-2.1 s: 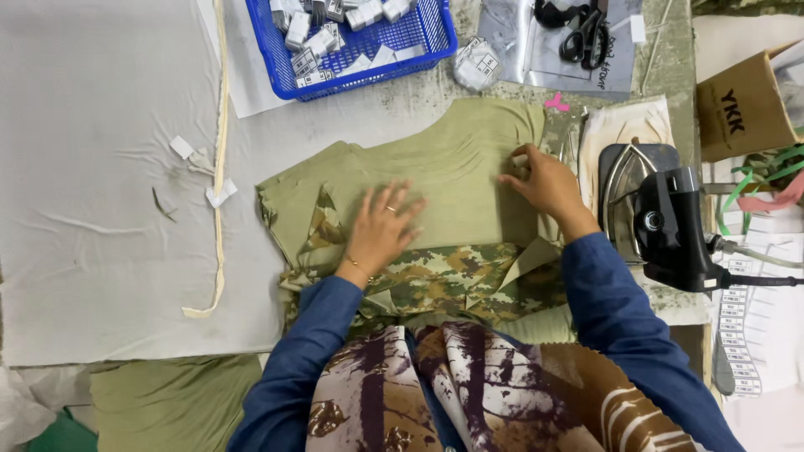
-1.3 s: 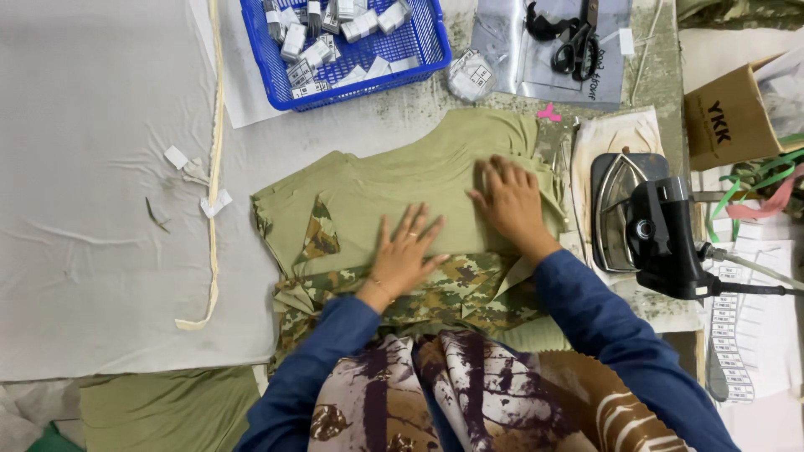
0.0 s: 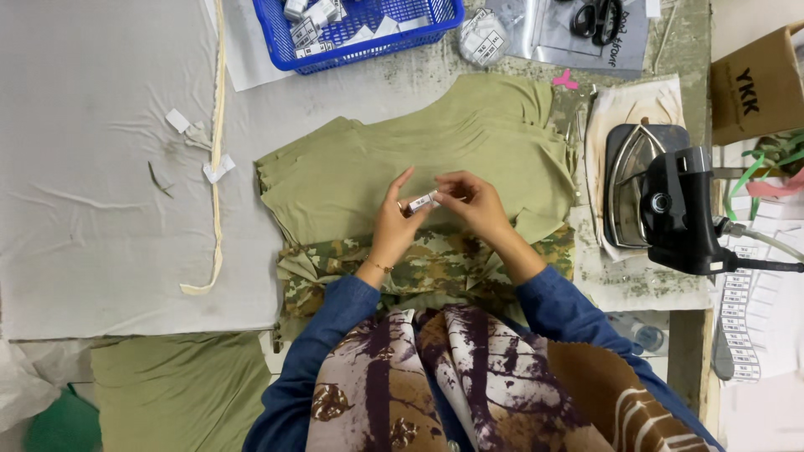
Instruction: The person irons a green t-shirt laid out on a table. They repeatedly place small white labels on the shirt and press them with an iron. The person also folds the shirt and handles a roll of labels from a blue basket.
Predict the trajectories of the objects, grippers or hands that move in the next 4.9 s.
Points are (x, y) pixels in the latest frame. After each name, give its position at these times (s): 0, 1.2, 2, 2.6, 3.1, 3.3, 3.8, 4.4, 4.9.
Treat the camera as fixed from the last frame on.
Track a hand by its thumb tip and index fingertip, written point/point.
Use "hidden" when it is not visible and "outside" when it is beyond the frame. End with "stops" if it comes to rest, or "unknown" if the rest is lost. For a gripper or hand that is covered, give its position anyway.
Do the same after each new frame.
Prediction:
black steam iron: (672, 207) (672, 207) (449, 187) (569, 180) (664, 197) stops
left hand: (430, 208)/(410, 168) (412, 197)/(373, 158) (313, 181)/(290, 162) (312, 178)/(289, 158) (320, 182)/(295, 160) stops
right hand: (434, 197)/(436, 179) (446, 194)/(468, 183) (397, 212)/(395, 171) (541, 142)/(568, 127) (663, 137)/(694, 155) stops

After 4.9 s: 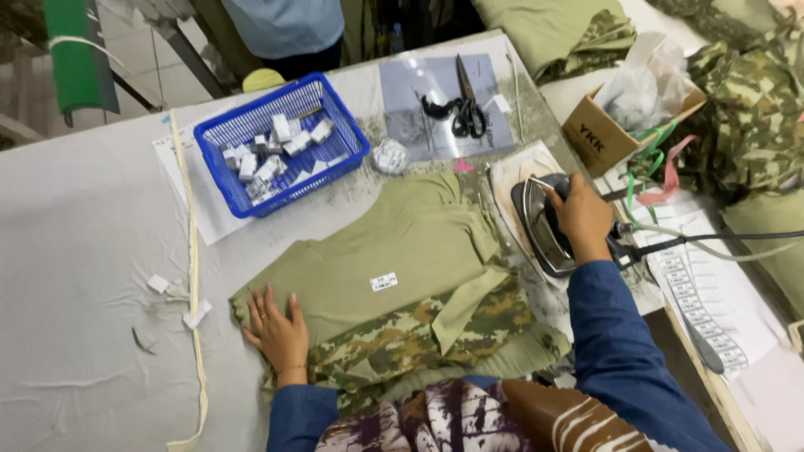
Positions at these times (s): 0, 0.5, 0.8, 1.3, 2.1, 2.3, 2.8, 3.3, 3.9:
green t-shirt panel: hidden hidden hidden hidden hidden hidden (412, 353) (407, 329) (383, 287)
left hand: (294, 299)/(269, 289) (293, 299)/(269, 289) (302, 303)/(277, 288) (398, 349)/(386, 326) (386, 339)/(379, 346) (408, 358)/(391, 342) (367, 378)/(355, 375) (330, 374)/(329, 371) (304, 269)/(293, 271)
right hand: (545, 190)/(570, 189) (545, 190)/(571, 186) (511, 207)/(537, 184) (393, 333)/(399, 329) (390, 360)/(401, 334) (413, 338)/(411, 330) (469, 331)/(465, 325) (482, 303)/(481, 295) (433, 218)/(435, 214)

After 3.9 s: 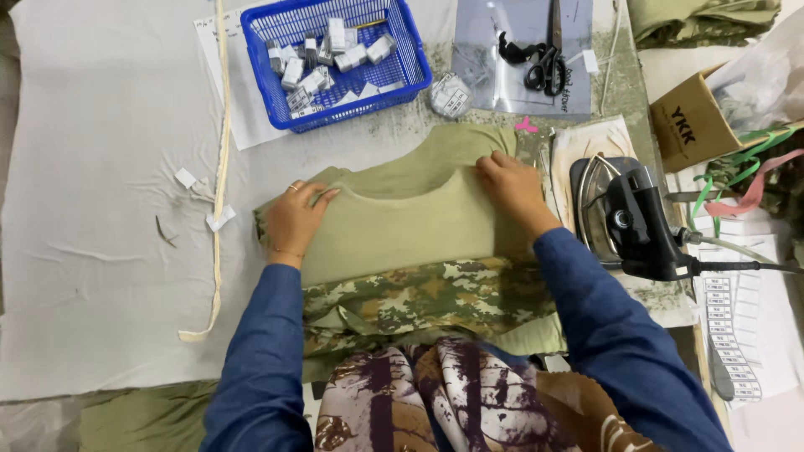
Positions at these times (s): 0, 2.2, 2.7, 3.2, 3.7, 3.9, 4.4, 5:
small white printed label: hidden hidden hidden hidden hidden (454, 95) (410, 220) (406, 226)
green t-shirt panel: (408, 230) (413, 209) (402, 215) stops
left hand: (335, 194)/(323, 193) (313, 177)/(309, 188) (373, 208)/(358, 178) (363, 214)/(340, 190) (364, 213)/(338, 187) (364, 213)/(338, 187) (364, 213)/(339, 189) (390, 231)/(348, 195)
right hand: (481, 170)/(485, 166) (721, 186)/(724, 185) (465, 208)/(484, 174) (454, 105)/(456, 95) (454, 104)/(457, 88) (452, 94)/(457, 90) (420, 212)/(422, 200) (419, 228)/(440, 208)

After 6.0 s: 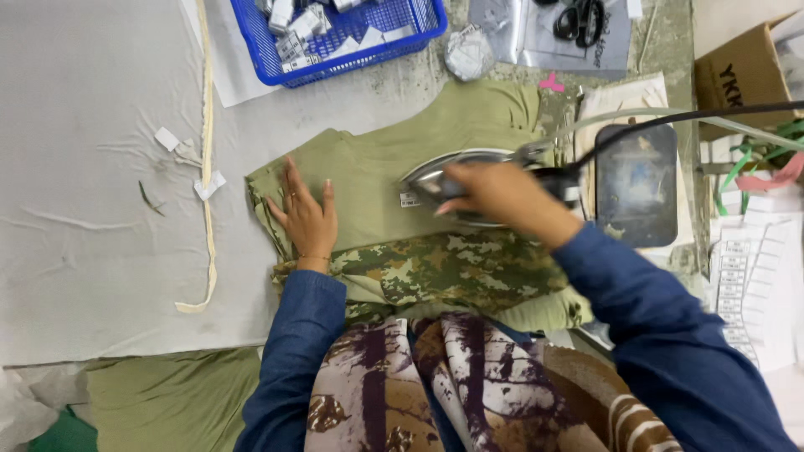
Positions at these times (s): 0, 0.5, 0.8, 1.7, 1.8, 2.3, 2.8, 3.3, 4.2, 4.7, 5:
black steam iron: (490, 188) (585, 188) (660, 206) (666, 211) stops
small white printed label: hidden hidden hidden hidden hidden hidden hidden (510, 51) (420, 208) stops
green t-shirt panel: hidden hidden (396, 284) (410, 211) (407, 191) stops
left hand: (327, 185)/(289, 164) (372, 293)/(366, 272) (358, 283)/(352, 277) (334, 173)/(320, 169) (326, 161)/(308, 154) (371, 198)/(358, 166) (370, 196)/(357, 164) (379, 195)/(368, 164) (403, 210)/(358, 169) stops
right hand: (442, 215)/(454, 178) (559, 156)/(587, 136) (636, 157)/(698, 143) (492, 154)/(501, 150) (489, 142)/(500, 135) (470, 61)/(477, 54) (471, 63)/(479, 51) (497, 48)/(505, 27) (428, 203)/(447, 189) stops

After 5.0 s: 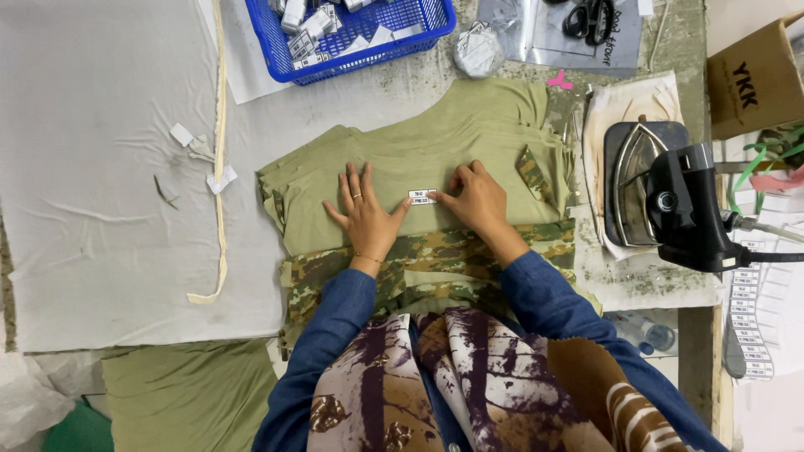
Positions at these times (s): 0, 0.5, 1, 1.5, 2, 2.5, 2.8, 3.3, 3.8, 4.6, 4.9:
black steam iron: (677, 203) (676, 197) (414, 202) (669, 194) (681, 213) stops
small white printed label: hidden hidden hidden hidden hidden hidden hidden hidden hidden (462, 126) (399, 206)
green t-shirt panel: hidden hidden hidden hidden (427, 260) (425, 206) (417, 198) (420, 182) stops
left hand: (408, 203)/(368, 166) (326, 190)/(295, 169) (309, 196)/(282, 176) (426, 282)/(417, 272) (404, 268)/(400, 252) (346, 186)/(339, 179) (331, 169)/(326, 170) (400, 213)/(399, 181) (374, 184)/(358, 155) (401, 198)/(393, 171) (405, 200)/(409, 197)
right hand: (432, 197)/(455, 190) (676, 136)/(713, 148) (377, 226)/(376, 188) (663, 142)/(699, 154) (471, 271)/(460, 238) (496, 167)/(501, 156) (488, 143)/(491, 137) (458, 196)/(469, 156) (480, 62)/(485, 38) (449, 134)/(445, 124) (426, 205)/(420, 185)

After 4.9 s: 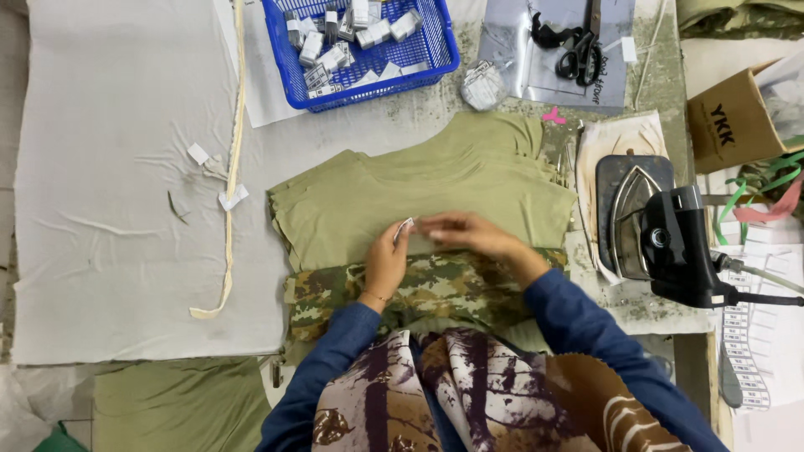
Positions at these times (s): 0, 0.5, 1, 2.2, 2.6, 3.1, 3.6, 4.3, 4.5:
black steam iron: (671, 241) (671, 241) (671, 241) (671, 241) (671, 241) (671, 241) (602, 217) (622, 212) (665, 223)
small white printed label: (404, 227) (428, 218) stops
left hand: (411, 222)/(414, 220) (427, 227)/(405, 194) (418, 222)/(374, 186) (410, 217)/(376, 186) (412, 222)/(371, 185) (403, 215)/(373, 185) (334, 206)/(301, 188) (321, 204)/(288, 190) (321, 203)/(289, 189)
right hand: (431, 227)/(425, 208) (432, 219)/(433, 210) (442, 217)/(461, 207) (440, 218)/(458, 206) (441, 218)/(459, 205) (483, 204)/(500, 188) (572, 191)/(593, 175) (597, 158)/(628, 157) (659, 168)/(694, 175)

